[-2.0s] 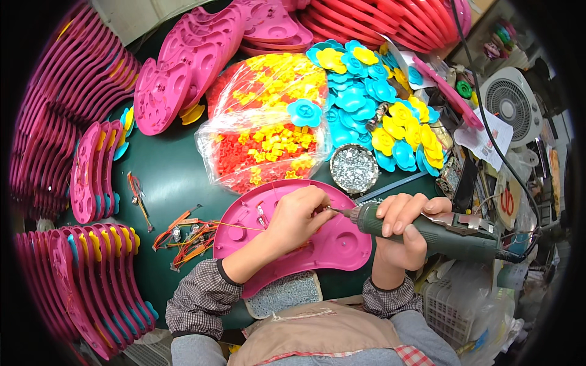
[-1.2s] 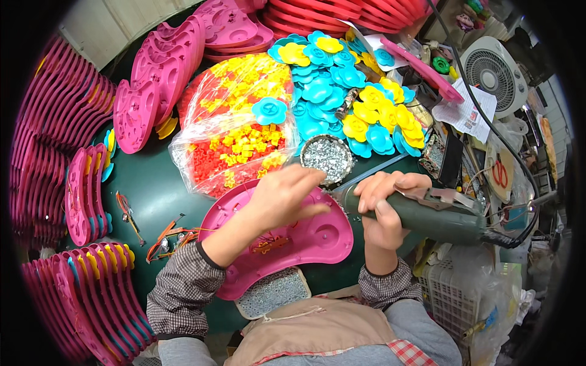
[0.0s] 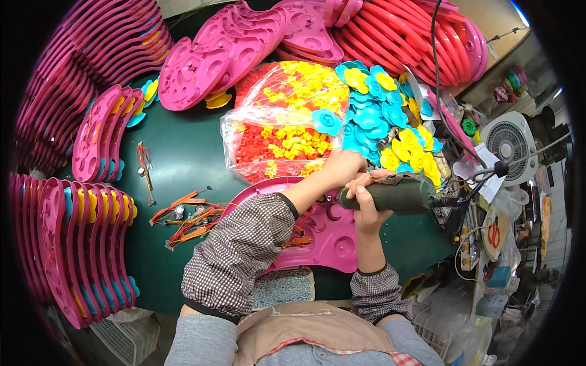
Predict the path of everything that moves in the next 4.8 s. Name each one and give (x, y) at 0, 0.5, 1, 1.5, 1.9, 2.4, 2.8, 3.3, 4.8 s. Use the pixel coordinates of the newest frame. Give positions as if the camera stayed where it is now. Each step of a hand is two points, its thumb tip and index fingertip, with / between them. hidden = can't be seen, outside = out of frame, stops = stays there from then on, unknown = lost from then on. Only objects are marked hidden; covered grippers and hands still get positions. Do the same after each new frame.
dark green electric screwdriver: (388, 196) (385, 189) (406, 205) (413, 219) (379, 197) (363, 188) (423, 205) (438, 209) (438, 209)
left hand: (360, 175)/(357, 173) (314, 193)/(307, 201) (323, 219)/(314, 211) (324, 225)/(317, 208) (317, 217)/(309, 200) (320, 221)/(309, 201) (258, 205)/(255, 194) (221, 207)/(220, 200) (262, 225)/(263, 218)
right hand: (359, 186)/(373, 170) (341, 190)/(358, 173) (384, 207)/(402, 186) (389, 221)/(409, 198) (351, 192)/(371, 175) (329, 189)/(345, 172) (399, 194)/(416, 170) (455, 218)/(482, 225) (300, 204)/(298, 200)

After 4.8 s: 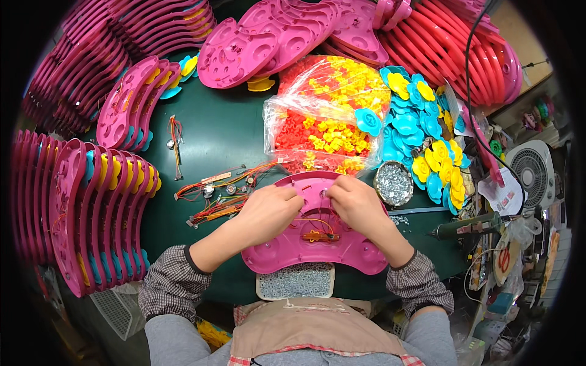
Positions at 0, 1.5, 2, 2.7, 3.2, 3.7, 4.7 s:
pink plastic toy panel with wiring: (316, 222) (316, 222) (316, 222) (315, 225) (304, 188) (42, 211) (60, 204)
left hand: (292, 214)/(294, 208) (298, 216)/(298, 209) (305, 233)/(301, 225) (280, 268)/(284, 256) (260, 236)/(262, 234) (64, 260)/(59, 255) (262, 175)/(254, 149)
right hand: (333, 199)/(331, 195) (346, 208)/(347, 205) (345, 224)/(341, 214) (370, 219)/(368, 210) (407, 237)/(412, 225) (372, 222)/(370, 217) (410, 168)/(426, 157)

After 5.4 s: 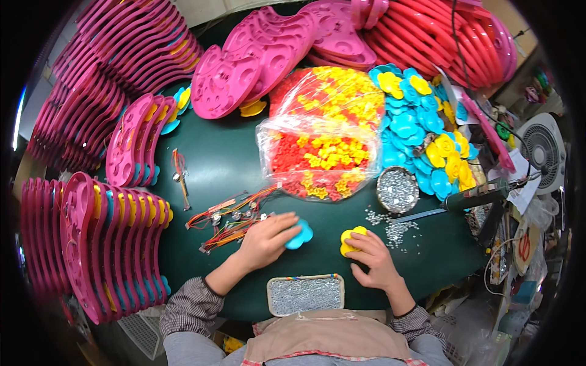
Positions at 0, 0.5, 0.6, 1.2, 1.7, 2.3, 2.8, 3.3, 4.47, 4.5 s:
pink plastic toy panel with star holes: (224, 82) (224, 82) (224, 82) (240, 118) (314, 226) (309, 221) (319, 215) (332, 233) (318, 219) (319, 219)
blue plastic flower: (298, 233) (282, 257) (282, 257) (282, 257) (282, 257) (282, 257) (282, 257) hidden hidden hidden
bunch of orange wire harnesses: (229, 221) (205, 194) (194, 186) stops
left hand: (291, 242)/(302, 225) (249, 191)/(235, 168) (235, 169)/(217, 151) (237, 156)/(242, 162) (229, 222)/(229, 203) (245, 239)/(232, 206) (257, 229)/(250, 202) (276, 252)/(267, 228) (326, 255)/(320, 230) (326, 256)/(320, 231)
right hand: (354, 262)/(347, 252) (348, 252)/(348, 240) (350, 251)/(350, 240) (363, 245)/(362, 237) (388, 231)/(386, 203) (364, 241)/(378, 215) (375, 240)/(391, 216) (391, 250)/(402, 225) (353, 159)/(352, 148) (352, 161)/(351, 149)

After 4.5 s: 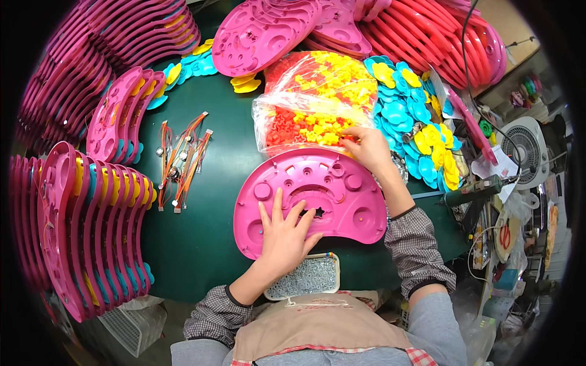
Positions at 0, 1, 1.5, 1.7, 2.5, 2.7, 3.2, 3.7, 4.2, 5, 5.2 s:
left hand: (318, 237)/(312, 211) (307, 238)/(304, 216) (287, 225)/(287, 209) (297, 226)/(299, 211) (301, 224)/(302, 219) (301, 219)/(301, 215) (281, 283)/(280, 279) (297, 282)/(295, 278) (301, 252)/(302, 246) (300, 225)/(299, 220) (299, 224)/(296, 220)
right hand: (343, 144)/(342, 134) (333, 143)/(331, 129) (312, 215)/(313, 204) (321, 221)/(324, 211) (320, 239)/(320, 233) (316, 277)/(319, 275) (310, 281)/(312, 276) (332, 225)/(335, 223) (327, 220)/(328, 216) (351, 208)/(356, 203) (447, 205)/(458, 201)

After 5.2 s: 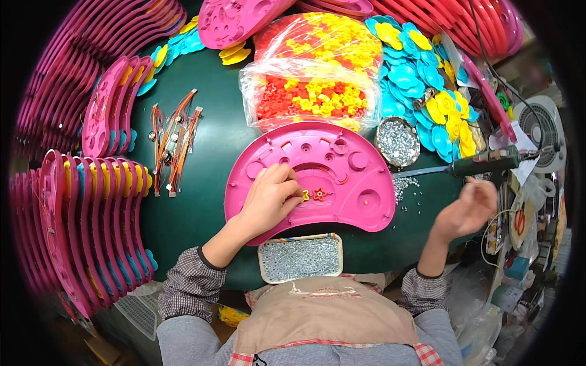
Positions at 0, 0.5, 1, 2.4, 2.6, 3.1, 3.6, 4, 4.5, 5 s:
dark green electric screwdriver: (485, 163) (478, 181) (479, 218) (484, 243) (489, 247) (453, 220) (432, 210) (473, 243) (474, 264) (384, 295)
left hand: (299, 200)/(296, 196) (297, 199)/(294, 195) (293, 195)/(292, 190) (366, 227)/(364, 218) (368, 231)/(366, 220) (356, 230)/(349, 216) (356, 230)/(347, 219) (354, 227)/(346, 215) (370, 237)/(377, 222) (339, 239)/(335, 231)
right hand: (465, 185)/(477, 182) (451, 180)/(463, 159) (437, 209)/(452, 195) (439, 246)/(468, 219) (441, 248)/(468, 220) (404, 207)/(428, 189) (383, 203)/(404, 187) (429, 227)/(451, 207) (436, 245)/(461, 227) (382, 258)/(413, 233)

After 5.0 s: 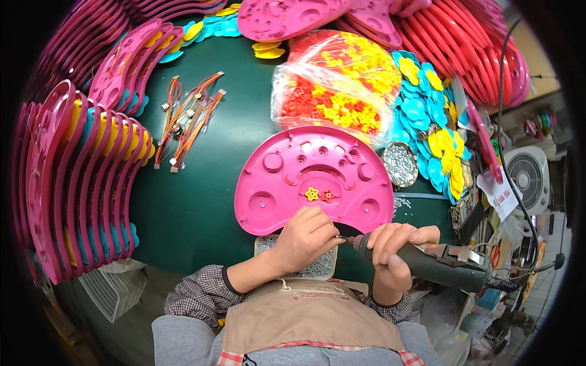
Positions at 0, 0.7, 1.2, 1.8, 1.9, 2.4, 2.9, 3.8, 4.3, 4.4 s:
dark green electric screwdriver: (423, 259) (379, 232) (330, 202) (317, 189) (341, 195) (392, 263) (417, 266) (413, 242) (419, 246) (420, 246)
bunch of orange wire harnesses: (189, 122) (189, 122) (189, 122) (189, 122) (189, 122) (189, 122) (189, 122) (200, 137) (208, 132) (200, 134)
left hand: (337, 242)/(335, 233) (295, 226)/(265, 181) (281, 224)/(240, 176) (279, 220)/(240, 176) (275, 221)/(240, 183) (306, 253)/(306, 247) (310, 252)/(310, 247) (240, 185)/(229, 155) (192, 150)/(189, 149) (151, 116)/(153, 118)
right hand: (388, 256)/(417, 235) (343, 232)/(368, 199) (280, 205)/(295, 178) (263, 208)/(270, 183) (284, 211)/(297, 180) (341, 268)/(363, 244) (373, 274)/(402, 245) (378, 238)/(405, 214) (386, 243)/(412, 220) (388, 243)/(413, 221)

